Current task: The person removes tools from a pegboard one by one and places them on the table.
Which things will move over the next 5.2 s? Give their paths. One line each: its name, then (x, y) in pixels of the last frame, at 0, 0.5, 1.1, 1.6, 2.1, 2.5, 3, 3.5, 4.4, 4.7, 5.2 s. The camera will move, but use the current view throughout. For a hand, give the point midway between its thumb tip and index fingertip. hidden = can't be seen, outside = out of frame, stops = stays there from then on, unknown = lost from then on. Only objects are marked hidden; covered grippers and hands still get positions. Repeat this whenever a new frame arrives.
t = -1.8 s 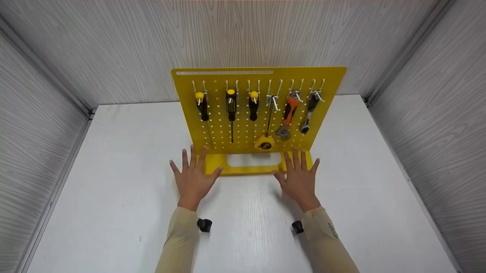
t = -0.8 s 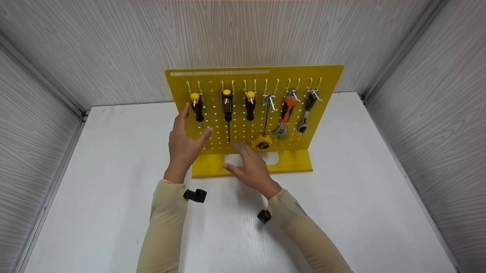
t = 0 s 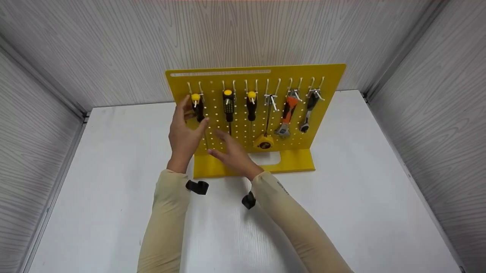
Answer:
black and yellow screwdriver with silver shaft: (200, 119) (201, 117) (204, 120) (204, 123) (204, 127) (204, 131) (205, 133) (206, 136) (210, 151) (211, 155) (212, 166)
left hand: (197, 104) (196, 102) (195, 102) (195, 104) (195, 105) (195, 109) (196, 111) (196, 113) (194, 132) (193, 141) (193, 158)
right hand: (208, 137) (206, 134) (206, 133) (204, 141) (205, 144) (206, 147) (208, 150) (208, 153) (227, 164) (233, 164) (238, 170)

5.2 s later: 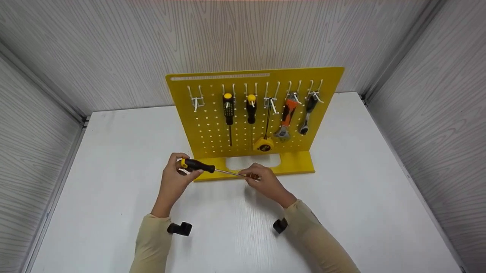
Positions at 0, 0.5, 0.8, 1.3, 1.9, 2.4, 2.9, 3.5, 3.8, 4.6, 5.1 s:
black and yellow screwdriver with silver shaft: (212, 169) (212, 179) (213, 183) (214, 190) (211, 192) (212, 192) (212, 193) (213, 195) (213, 195) stops
left hand: (193, 161) (198, 175) (198, 180) (199, 187) (197, 189) (196, 190) (197, 191) (192, 192) (192, 192) (191, 180) (192, 154)
right hand: (238, 173) (242, 177) (245, 180) (249, 185) (249, 186) (251, 186) (252, 187) (254, 186) (254, 186) (254, 182) (253, 168)

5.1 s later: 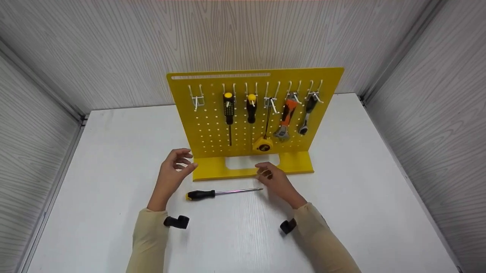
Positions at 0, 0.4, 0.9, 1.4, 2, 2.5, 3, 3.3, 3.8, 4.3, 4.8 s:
screwdriver with yellow-dotted black handle: (229, 123) (229, 123) (229, 123) (229, 123) (228, 122) (228, 122) (229, 123) (228, 124) (229, 127) (229, 134) (231, 143)
left hand: (192, 154) (199, 140) (213, 126) (222, 117) (224, 113) (225, 112) (226, 112) (225, 112) (225, 116) (225, 123) (225, 132)
right hand: (253, 168) (246, 160) (236, 149) (229, 141) (227, 140) (227, 143) (226, 149) (224, 152) (226, 156) (229, 159) (232, 162)

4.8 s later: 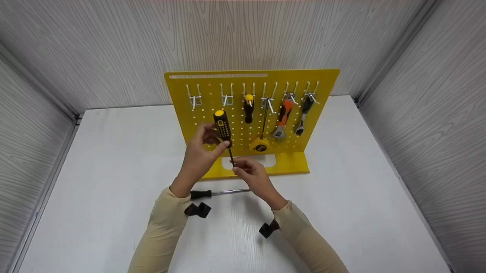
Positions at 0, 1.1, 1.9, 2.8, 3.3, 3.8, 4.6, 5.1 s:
screwdriver with yellow-dotted black handle: (228, 143) (218, 165) (214, 185) (211, 201) (209, 204) stops
left hand: (222, 132) (205, 161) (199, 184) (195, 202) (194, 205) (192, 207) stops
right hand: (229, 162) (238, 170) (238, 182) (238, 196) (237, 199) stops

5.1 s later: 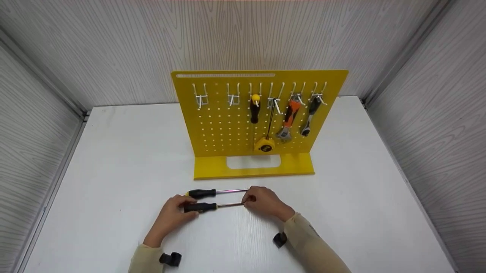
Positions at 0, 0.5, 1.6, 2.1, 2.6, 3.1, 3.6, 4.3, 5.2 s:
left hand: (194, 204) (193, 202) (200, 158) (217, 140) (234, 126) (246, 121) (250, 115) (251, 118) (254, 120)
right hand: (242, 200) (244, 199) (259, 165) (262, 152) (259, 142) (251, 138) (252, 136) (248, 143) (253, 154)

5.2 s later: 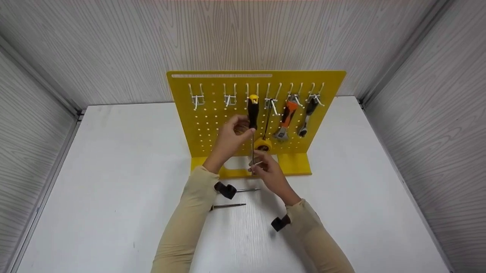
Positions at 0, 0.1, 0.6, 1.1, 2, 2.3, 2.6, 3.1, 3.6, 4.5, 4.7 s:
black and yellow screwdriver with silver shaft: (253, 128) (253, 128) (253, 131) (254, 133) (255, 142) (252, 148) (243, 154) (229, 165) (217, 178) (207, 205) (206, 211)
left hand: (250, 121) (250, 121) (250, 124) (252, 126) (251, 134) (243, 133) (232, 140) (214, 154) (198, 170) (185, 202) (186, 210)
right hand: (249, 155) (249, 156) (249, 159) (250, 161) (252, 166) (253, 172) (251, 177) (247, 183) (245, 191) (247, 202) (248, 204)

